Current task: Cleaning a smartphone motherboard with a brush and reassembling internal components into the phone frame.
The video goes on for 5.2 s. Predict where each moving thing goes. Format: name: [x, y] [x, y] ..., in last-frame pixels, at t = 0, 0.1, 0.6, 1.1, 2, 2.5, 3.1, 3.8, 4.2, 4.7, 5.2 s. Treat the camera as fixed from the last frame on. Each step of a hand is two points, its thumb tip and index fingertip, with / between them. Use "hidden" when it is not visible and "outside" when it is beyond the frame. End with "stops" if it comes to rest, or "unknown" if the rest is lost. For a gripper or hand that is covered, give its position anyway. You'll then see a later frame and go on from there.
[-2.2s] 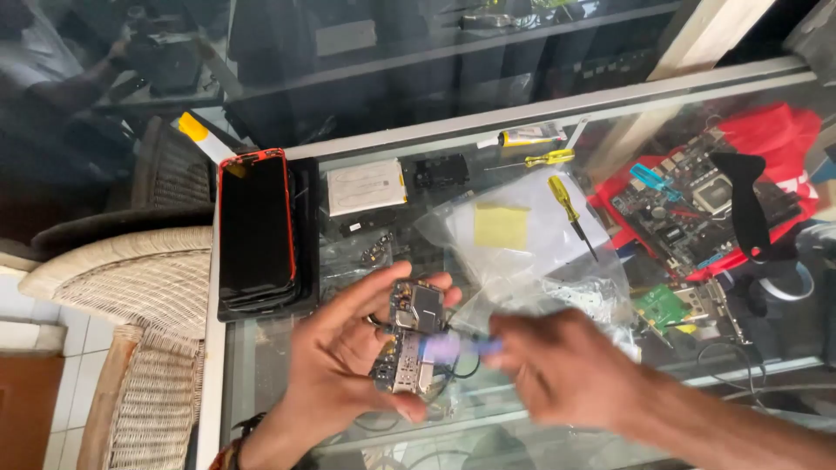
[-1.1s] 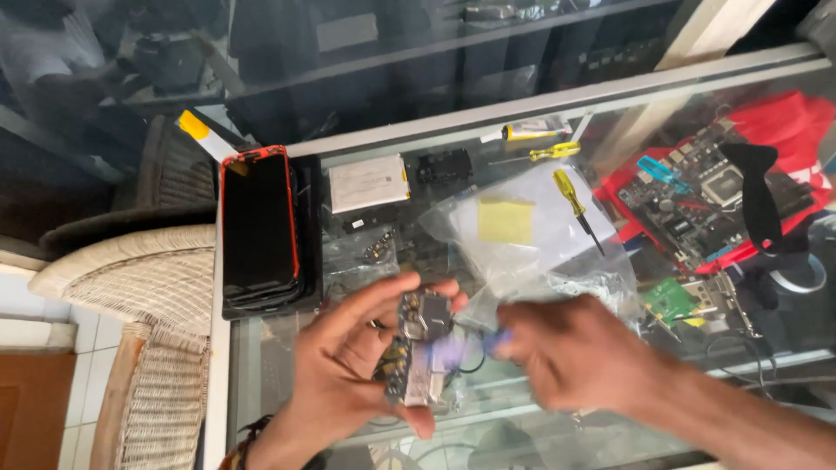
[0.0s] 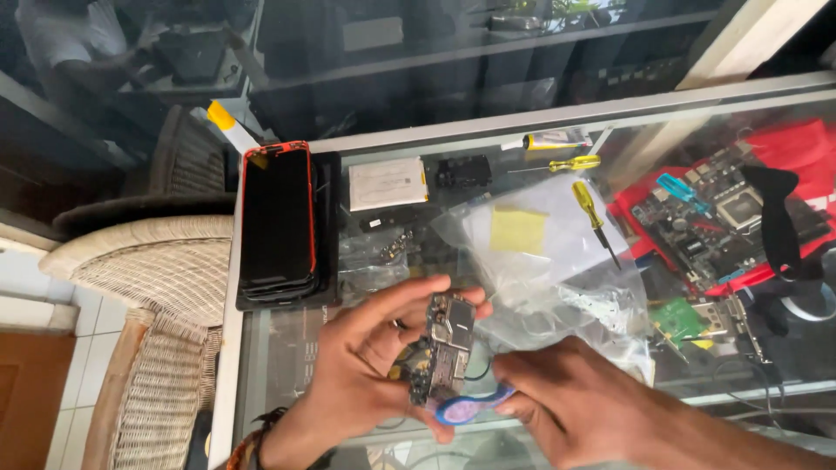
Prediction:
blue toothbrush: [503, 393] [520, 334] [522, 332] [521, 340] [526, 324] [522, 324] [500, 404] [501, 398] [505, 368] [503, 395] [499, 399]
right hand: [504, 395]/[512, 395] [525, 342]/[531, 345] [539, 340]/[524, 350] [544, 349]/[520, 359] [552, 331]/[531, 339] [526, 337]/[526, 336] [530, 399]/[502, 410] [541, 408]/[503, 399] [539, 386]/[513, 392] [533, 398]/[518, 402] [518, 404]/[506, 401]

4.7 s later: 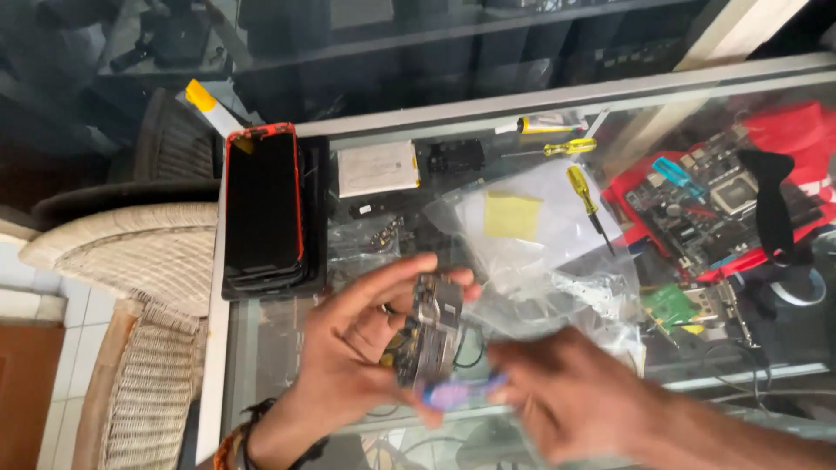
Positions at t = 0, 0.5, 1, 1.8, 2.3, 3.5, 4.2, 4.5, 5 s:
blue toothbrush: [496, 383] [492, 387] [493, 381] [511, 324] [494, 373] [497, 382] [497, 378] [517, 324] [511, 338]
left hand: [436, 429]/[431, 259] [426, 436]/[430, 263] [433, 436]/[433, 263] [432, 421]/[429, 256] [434, 414]/[427, 256] [448, 427]/[436, 268] [450, 432]/[441, 265] [454, 415]/[441, 258] [450, 420]/[444, 261]
right hand: [526, 385]/[511, 390] [512, 392]/[499, 389] [534, 381]/[500, 384] [537, 337]/[506, 330] [536, 386]/[508, 395] [506, 381]/[508, 386] [541, 374]/[517, 377] [519, 330]/[526, 325] [550, 350]/[513, 348]

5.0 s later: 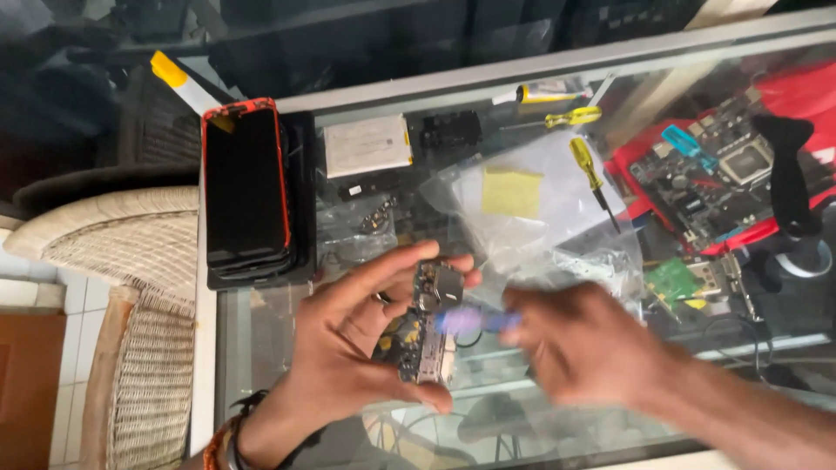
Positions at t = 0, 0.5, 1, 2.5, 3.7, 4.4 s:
smartphone motherboard: [431, 322] [434, 336] [436, 327] [409, 313] [480, 336] [458, 322]
blue toothbrush: [509, 320] [502, 349] [514, 319] [505, 336] [681, 163] [674, 165]
left hand: [445, 416]/[436, 245] [443, 434]/[437, 262] [445, 421]/[439, 243] [435, 410]/[404, 227] [493, 394]/[494, 278] [485, 363]/[450, 267]
right hand: [550, 331]/[512, 330] [509, 349]/[509, 358] [511, 327]/[519, 320] [503, 343]/[502, 343] [677, 165]/[691, 162] [580, 227]/[572, 223]

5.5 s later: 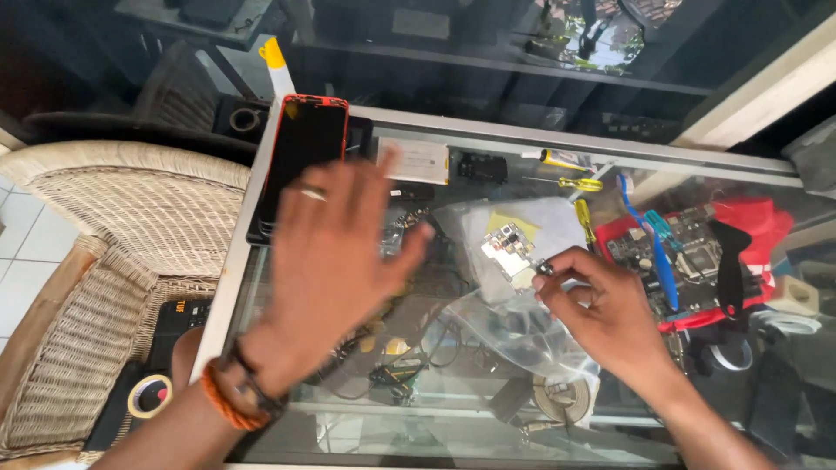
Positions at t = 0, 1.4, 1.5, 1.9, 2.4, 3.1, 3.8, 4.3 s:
smartphone motherboard: [512, 255] [521, 262] [520, 262] [526, 255] [579, 218] [627, 192] [604, 207] [584, 216]
red-edged phone with black screen: [307, 150] [277, 319] [276, 348] [282, 353] [394, 333] [513, 224] [504, 224] [504, 224]
silver phone frame: hidden [318, 172] [318, 172] [318, 172] [318, 172] [318, 172] [317, 162] [390, 313]
left hand: [432, 225]/[383, 148] [307, 376]/[246, 305] [305, 403]/[250, 336] [310, 405]/[255, 336] [380, 404]/[378, 314] [484, 261]/[522, 196] [349, 184]/[285, 126] [370, 321]/[397, 288]
right hand: [537, 286]/[544, 286] [550, 286]/[551, 283] [549, 285]/[552, 283] [558, 276]/[559, 276] [614, 244]/[611, 246] [661, 212]/[659, 220] [641, 227]/[636, 231] [619, 232]/[621, 236]

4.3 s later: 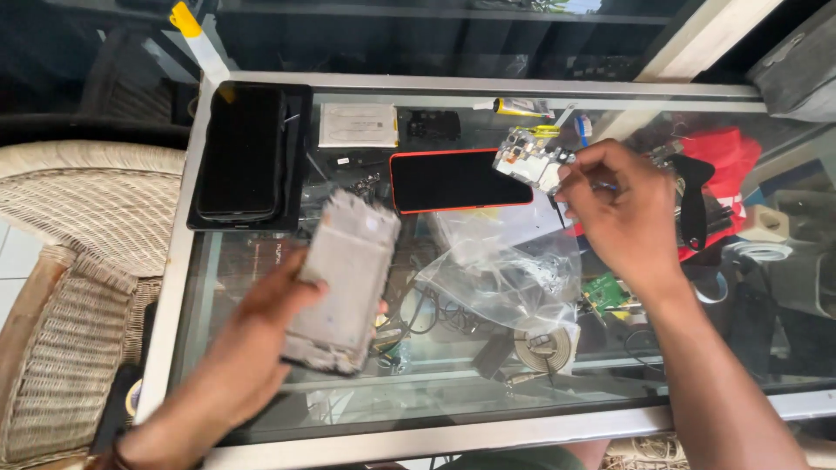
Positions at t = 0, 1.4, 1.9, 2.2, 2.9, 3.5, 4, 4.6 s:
smartphone motherboard: [533, 161] [454, 245] [442, 259] [439, 260] [430, 257] [424, 263] [422, 263] [414, 262]
silver phone frame: [341, 282] [424, 332] [407, 322] stops
left hand: [319, 293]/[350, 257] [424, 420]/[398, 338] [413, 276]/[413, 215] [420, 280]/[416, 235] [406, 277]/[405, 228] [401, 294]/[405, 240] [402, 293]/[403, 235] [399, 292]/[408, 243]
right hand: [569, 173]/[571, 177] [488, 252]/[485, 257] [475, 259]/[480, 275] [470, 261]/[477, 277] [472, 255]/[474, 242] [446, 290]/[441, 243] [446, 284]/[442, 244] [439, 284]/[432, 244]

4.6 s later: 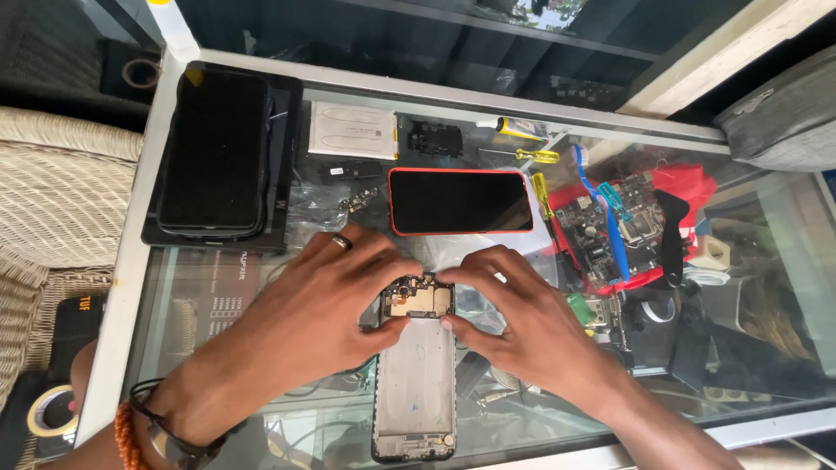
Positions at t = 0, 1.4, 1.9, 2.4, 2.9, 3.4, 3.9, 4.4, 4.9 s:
smartphone motherboard: [419, 296] [403, 291] stops
yellow screwdriver with black shaft: [545, 204] [545, 204] [545, 196] [626, 187] [601, 210] [585, 220] [594, 213] [588, 212] [579, 222]
left hand: [400, 328]/[414, 276] [389, 324]/[402, 271] [390, 318]/[400, 270] [388, 320]/[395, 273] [391, 313]/[398, 267] [394, 315]/[399, 265] [391, 314]/[400, 264] [384, 272]/[389, 242] [324, 223]/[327, 203]
right hand: [445, 322]/[440, 278] [642, 179]/[632, 152] [544, 201]/[548, 175] [643, 173]/[658, 154] [606, 204]/[622, 187] [590, 213]/[609, 193] [598, 206]/[612, 185] [586, 222]/[575, 192] [568, 226]/[567, 198]

